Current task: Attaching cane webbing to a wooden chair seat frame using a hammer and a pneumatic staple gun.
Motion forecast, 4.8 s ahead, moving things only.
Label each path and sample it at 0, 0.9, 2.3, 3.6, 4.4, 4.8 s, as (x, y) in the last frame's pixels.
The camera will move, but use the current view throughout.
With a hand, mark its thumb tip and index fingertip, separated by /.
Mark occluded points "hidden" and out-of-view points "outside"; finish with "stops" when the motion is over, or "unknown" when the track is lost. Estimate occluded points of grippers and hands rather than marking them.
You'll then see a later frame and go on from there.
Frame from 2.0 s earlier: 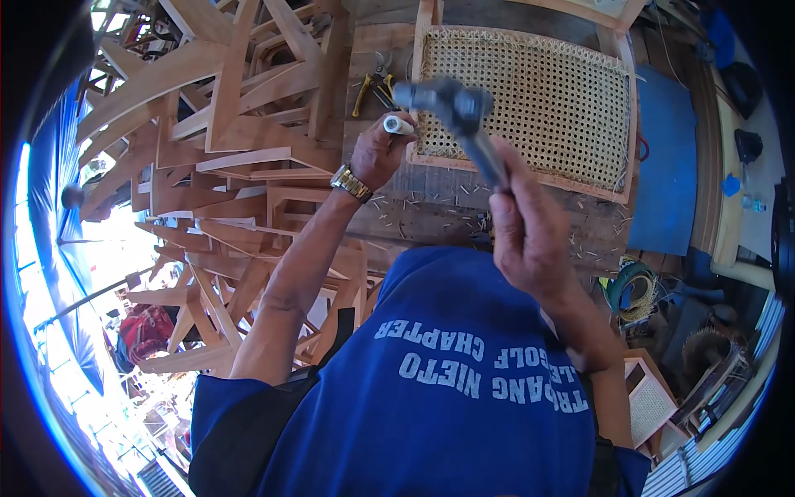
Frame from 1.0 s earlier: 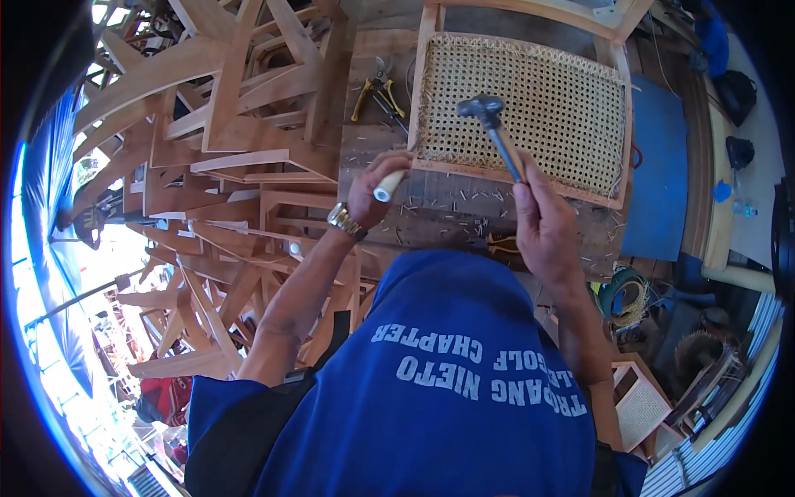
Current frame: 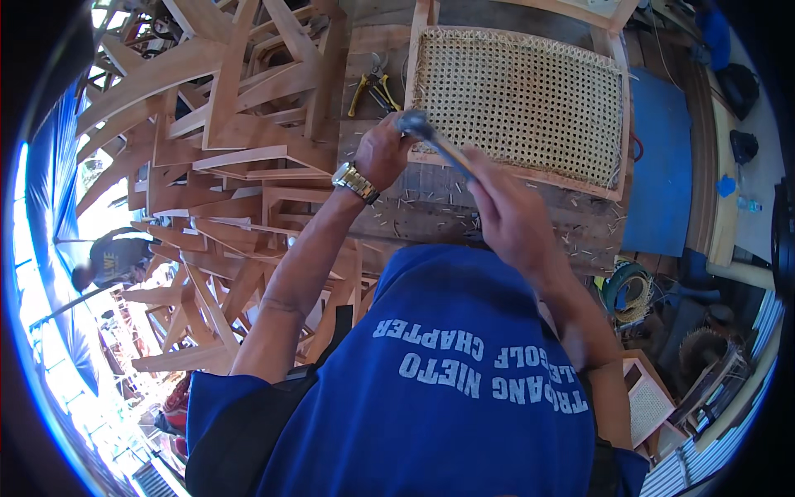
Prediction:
ball-peen hammer: (456, 159) (531, 128) (505, 142) (461, 114) (412, 107) (420, 115)
white-handled chisel: (402, 129) (374, 137) (382, 120) (397, 118) (396, 127) (399, 131)
left hand: (410, 136)/(414, 125) (389, 143)/(386, 133) (403, 127)/(388, 122) (418, 125)/(398, 122) (416, 135)/(400, 132) (417, 138)/(402, 133)
right hand: (479, 189)/(476, 145) (537, 166)/(540, 133) (518, 181)/(519, 145) (482, 154)/(478, 110) (443, 145)/(428, 93) (448, 158)/(432, 112)

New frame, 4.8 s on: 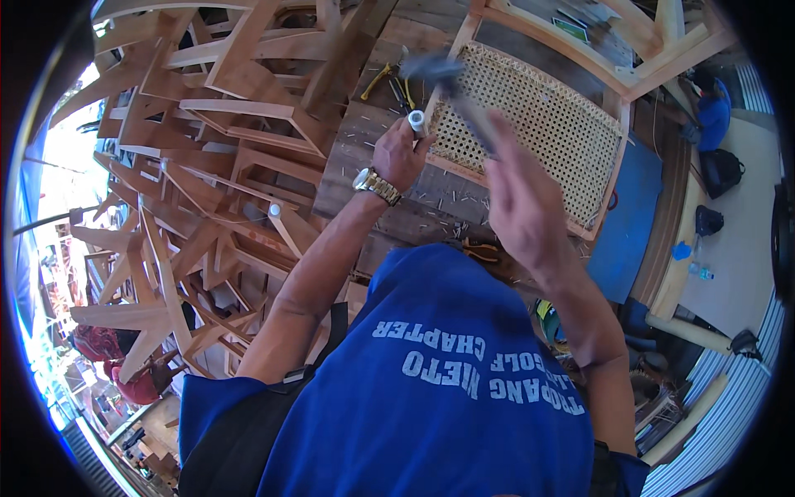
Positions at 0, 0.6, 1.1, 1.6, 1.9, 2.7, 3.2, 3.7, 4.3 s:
ball-peen hammer: (475, 122) (549, 157) (556, 239) (527, 235) stops
white-handled chisel: (417, 127) (377, 129) (400, 142) (404, 144) (347, 124) (383, 126) (400, 127) (409, 125) (407, 122)
left hand: (432, 139)/(419, 130) (379, 127)/(380, 131) (415, 146)/(400, 149) (416, 152)/(399, 148) (372, 127)/(355, 136) (403, 133)/(384, 135) (407, 136)/(393, 133) (420, 145)/(402, 137) (417, 136)/(409, 117)
right hand: (486, 168)/(486, 123) (553, 201)/(563, 167) (551, 266)/(559, 245) (528, 262)/(533, 240) (527, 263)/(533, 241) (528, 260)/(533, 241) stops

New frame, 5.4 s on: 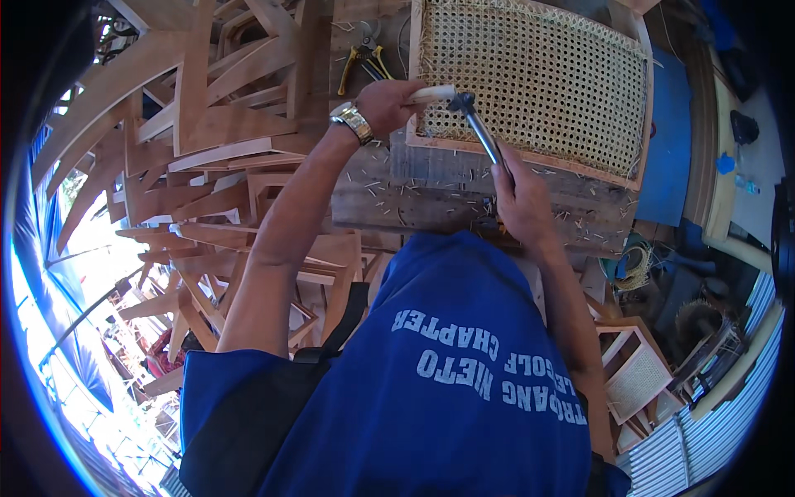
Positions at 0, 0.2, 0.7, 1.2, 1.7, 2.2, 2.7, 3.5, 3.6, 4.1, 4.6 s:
ball-peen hammer: (486, 139) (471, 150) (500, 210) (509, 224) (510, 235) (476, 224) (477, 233) (434, 212) (426, 220) stops
white-handled chisel: (422, 97) (339, 61) (402, 98) (426, 104) (436, 85) (434, 95) (441, 103) (396, 76) (351, 83) (351, 99) (331, 88)
left hand: (416, 101)/(421, 84) (361, 62)/(350, 61) (418, 101)/(399, 96) (423, 112)/(416, 102) (424, 101)/(416, 96) (422, 102)/(426, 90) (425, 107)/(425, 99) (396, 98)/(386, 94) (368, 98)/(359, 101) (354, 106)/(345, 104) (338, 85)/(333, 91)
right hand: (500, 173)/(501, 143) (484, 176)/(484, 149) (508, 231)/(508, 208) (520, 249)/(518, 225) (521, 261)/(519, 238) (482, 255)/(486, 232) (479, 263)/(485, 241) (447, 209)/(452, 196) (450, 189)/(454, 174) (449, 119)/(453, 117) (432, 118)/(436, 114)

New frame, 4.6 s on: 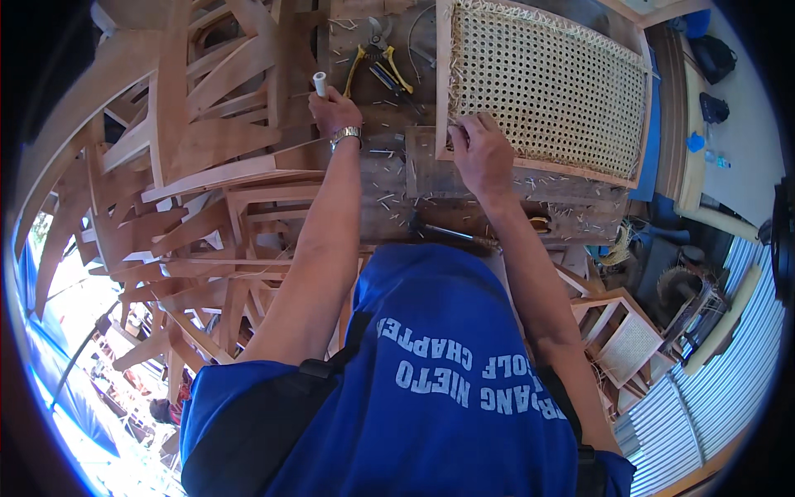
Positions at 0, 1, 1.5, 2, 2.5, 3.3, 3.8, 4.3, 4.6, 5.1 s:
ball-peen hammer: (452, 232) (452, 232) (452, 232) (452, 232) (452, 232) (452, 232) (452, 232) (452, 229) (479, 230) (510, 190)
white-handled chisel: (323, 92) (316, 89) (313, 90) (316, 93) (317, 94) (318, 89) (309, 94) (439, 124) (450, 125) (373, 104)
orange and black pliers: (535, 224) (520, 222) (491, 214) (465, 173) (458, 167) (465, 184) (524, 212) (530, 216) stops
left hand: (331, 88)/(324, 96) (326, 82)/(317, 95) (323, 84)/(315, 98) (326, 85)/(319, 100) (326, 86)/(320, 101) (327, 83)/(321, 97) (320, 83)/(309, 93) (448, 130)/(449, 111) (448, 131)/(450, 116) (390, 108)/(374, 114)
right hand: (455, 129)/(459, 125) (522, 233)/(525, 210) (484, 217)/(478, 212) (465, 175)/(443, 175) (453, 173)/(434, 182) (465, 197)/(447, 203) (520, 222)/(533, 204) (462, 235)/(467, 226) (482, 246)/(486, 240) (510, 213)/(513, 210)

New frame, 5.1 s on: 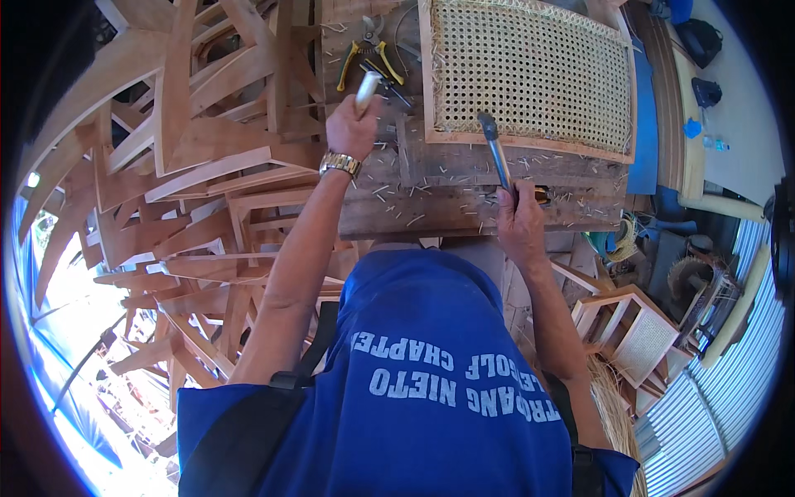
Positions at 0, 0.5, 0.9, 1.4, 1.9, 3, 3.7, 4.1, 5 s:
ball-peen hammer: (499, 162) (479, 153) (472, 149) (459, 132) (469, 125) (444, 146) (501, 154) (520, 178) (554, 165)
white-handled chisel: (364, 98) (333, 103) (332, 105) (319, 109) (318, 109) (319, 106) (421, 151) (433, 155) (442, 121)
left hand: (380, 101)/(366, 109) (344, 97)/(331, 111) (341, 100)/(327, 109) (326, 97)/(321, 113) (325, 96)/(323, 114) (325, 94)/(325, 111) (418, 145)/(422, 124) (426, 149)/(436, 137) (444, 130)/(432, 123)
right hand: (504, 191)/(508, 190) (489, 181)/(495, 189) (482, 180)/(489, 190) (486, 171)/(490, 179) (479, 163)/(479, 168) (473, 173)/(478, 148) (514, 184)/(515, 165) (527, 209)/(524, 189) (548, 200)/(544, 185)

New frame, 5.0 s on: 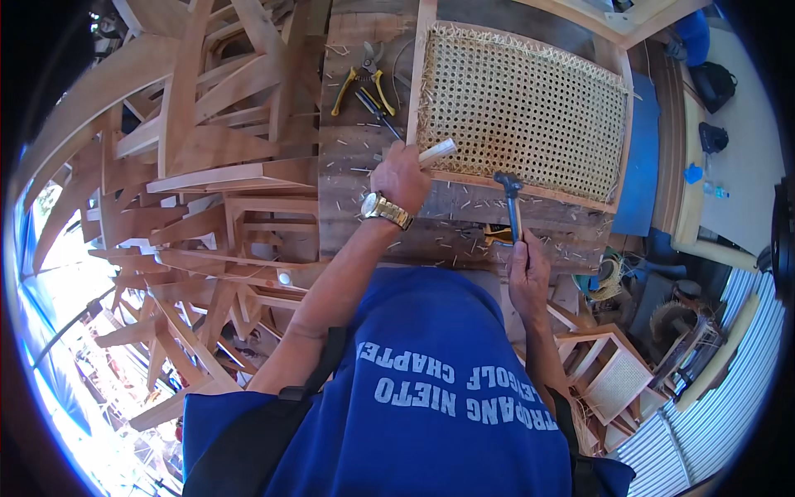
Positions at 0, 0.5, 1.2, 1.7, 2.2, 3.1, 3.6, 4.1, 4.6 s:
ball-peen hammer: (515, 219) (514, 204) (514, 192) (469, 166) (462, 147) (482, 165) (471, 206) (489, 183) (504, 140)
white-handled chisel: (427, 155) (413, 114) (387, 83) (376, 98) (396, 134) (399, 113) (407, 103) (424, 106) (418, 63)
left hand: (427, 165)/(417, 157) (428, 127)/(418, 102) (404, 86)/(391, 77) (404, 101)/(393, 103) (414, 138)/(409, 137) (418, 118)/(405, 119) (430, 110)/(403, 101) (423, 105)/(433, 93) (431, 68)/(409, 49)
right hand: (518, 243)/(517, 228) (515, 232)/(513, 216) (514, 222)/(512, 207) (476, 198)/(481, 170) (465, 181)/(470, 148) (486, 197)/(490, 174) (479, 234)/(482, 210) (497, 213)/(499, 192) (507, 176)/(509, 154)

